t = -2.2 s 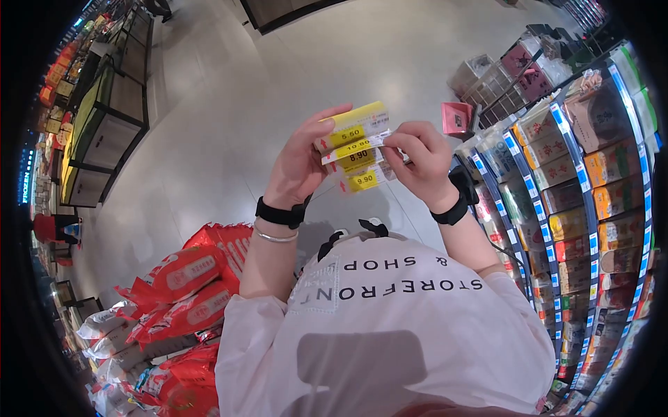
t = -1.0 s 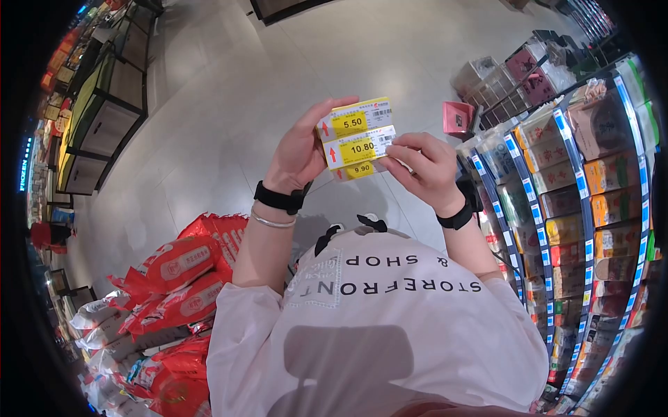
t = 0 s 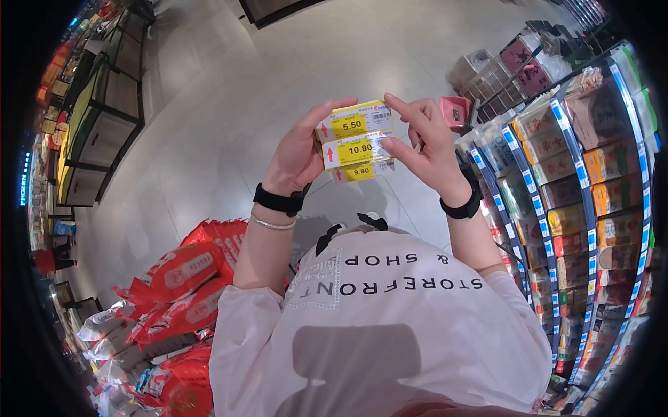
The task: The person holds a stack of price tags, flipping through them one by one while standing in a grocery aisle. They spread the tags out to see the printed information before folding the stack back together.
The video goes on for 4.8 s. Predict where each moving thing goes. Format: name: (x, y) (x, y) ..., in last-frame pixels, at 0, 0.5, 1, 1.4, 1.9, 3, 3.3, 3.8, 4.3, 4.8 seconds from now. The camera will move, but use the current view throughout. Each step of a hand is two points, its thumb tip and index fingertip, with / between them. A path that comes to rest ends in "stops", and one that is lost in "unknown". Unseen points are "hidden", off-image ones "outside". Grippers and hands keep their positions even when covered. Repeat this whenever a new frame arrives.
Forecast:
stack of yellow and white price tags: (377, 150) (398, 160) (464, 217) (468, 217) (467, 214) (472, 199) (471, 197) (472, 192) (486, 209) (479, 249)

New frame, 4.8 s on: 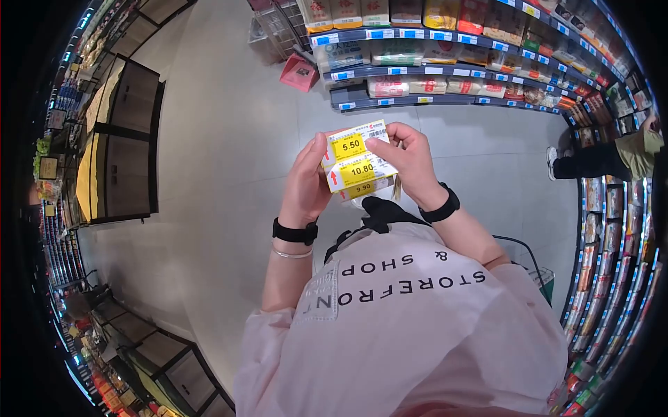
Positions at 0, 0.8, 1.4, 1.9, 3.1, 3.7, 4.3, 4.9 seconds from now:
stack of yellow and white price tags: (358, 158) (389, 168) (543, 170) (558, 179) (561, 172) stops
left hand: (317, 134)/(349, 132) (351, 142)/(382, 142) (538, 148)/(536, 150) (557, 157)/(555, 161) (558, 144)/(560, 152) (553, 139)/(556, 148) (551, 139)/(554, 146) (556, 141)/(558, 149)
right hand: (370, 141)/(372, 141) (405, 153)/(405, 147) (551, 163)/(546, 158) (564, 173)/(558, 171) (567, 165)/(564, 164) stops

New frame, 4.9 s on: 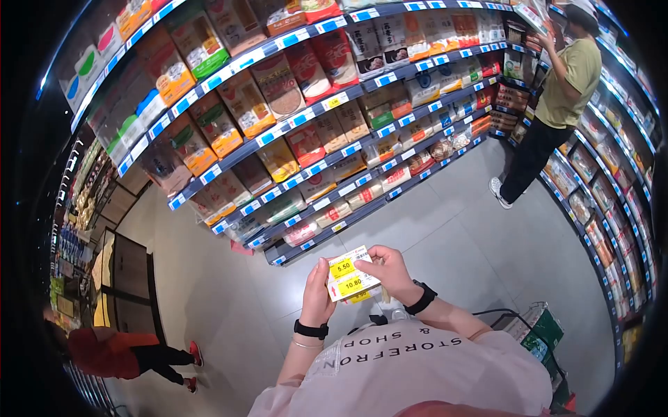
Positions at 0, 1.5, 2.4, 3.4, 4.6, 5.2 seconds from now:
stack of yellow and white price tags: (351, 275) (342, 280) (335, 271) (343, 266) (363, 265) (362, 271)
left hand: (320, 259)/(341, 259) (315, 267)/(332, 266) (300, 256)/(320, 252) (299, 245)/(330, 244) (330, 243)/(350, 245) (325, 246)/(348, 249)
right hand: (358, 263)/(360, 263) (348, 267)/(351, 267) (344, 259)/(348, 258) (354, 253)/(355, 250) (374, 255)/(376, 253) (375, 259)/(377, 257)

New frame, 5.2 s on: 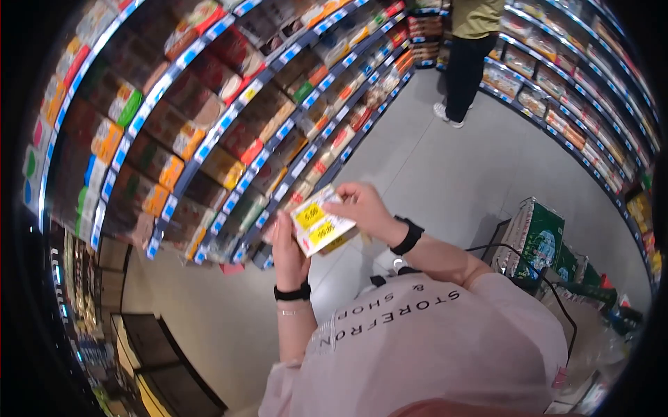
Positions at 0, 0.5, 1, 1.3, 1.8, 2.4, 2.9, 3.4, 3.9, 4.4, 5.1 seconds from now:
stack of yellow and white price tags: (320, 222) (322, 222) (317, 224) (323, 213) (429, 131) (495, 96) (486, 55) (467, 39) (484, 49) (489, 49) (490, 54)
left hand: (278, 213)/(300, 207) (278, 211)/(304, 205) (275, 216)/(301, 210) (281, 205)/(305, 198) (393, 115)/(411, 118) (479, 74)/(488, 85) (467, 41)/(479, 49) (446, 27)/(456, 34) (466, 41)/(472, 45) (470, 41)/(475, 45) (472, 44)/(476, 48)
right hand: (327, 206)/(329, 204) (327, 206)/(330, 205) (323, 210)/(327, 209) (329, 198)/(333, 197) (436, 119)/(435, 121) (499, 91)/(500, 94) (491, 49)/(493, 52) (469, 34)/(468, 36) (482, 42)/(480, 45) (487, 41)/(486, 43) (488, 46)/(486, 48)

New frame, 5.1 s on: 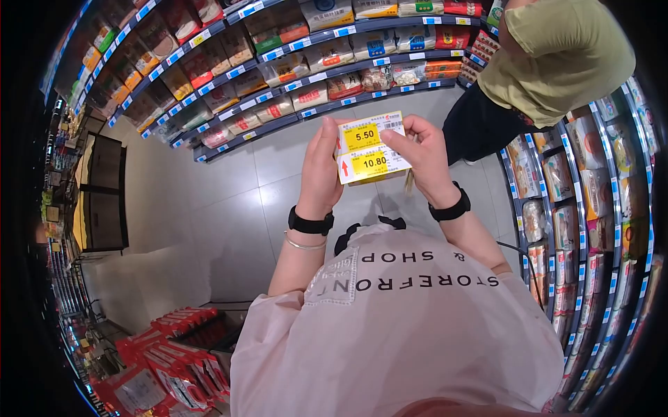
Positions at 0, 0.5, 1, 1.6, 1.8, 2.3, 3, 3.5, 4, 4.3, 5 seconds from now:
left hand: (323, 118)/(358, 123) (319, 122)/(355, 128) (321, 122)/(354, 128) (329, 126)/(358, 130) (325, 126)/(353, 130) (327, 129)/(354, 135) (320, 133)/(349, 137) (318, 134)/(347, 138) (319, 133)/(349, 137) (323, 128)/(351, 133) (325, 126)/(356, 132)
right hand: (386, 133)/(389, 134) (379, 138)/(384, 138) (393, 137)/(387, 136) (400, 140)/(393, 138) (395, 142)/(391, 141) (395, 145)/(390, 143) (388, 144)/(384, 144) (385, 145)/(380, 143) (388, 143)/(383, 142) (391, 140)/(385, 141) (394, 139)/(388, 139)

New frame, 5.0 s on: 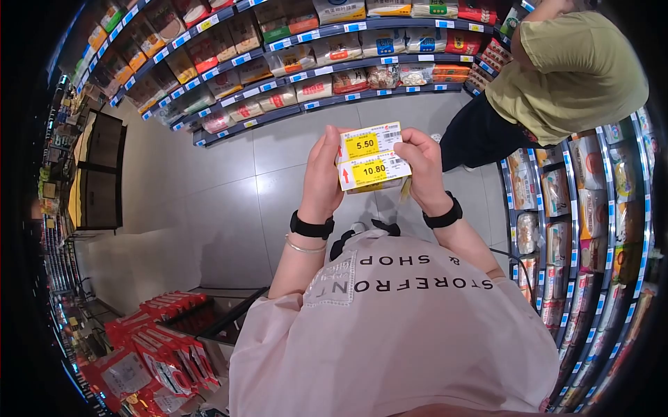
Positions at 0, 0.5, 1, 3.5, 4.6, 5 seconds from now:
right hand: (396, 145)/(390, 144) (395, 149)/(389, 148) (395, 151)/(389, 150) (395, 153)/(390, 151) (390, 157)/(386, 144) (386, 171)/(387, 140)

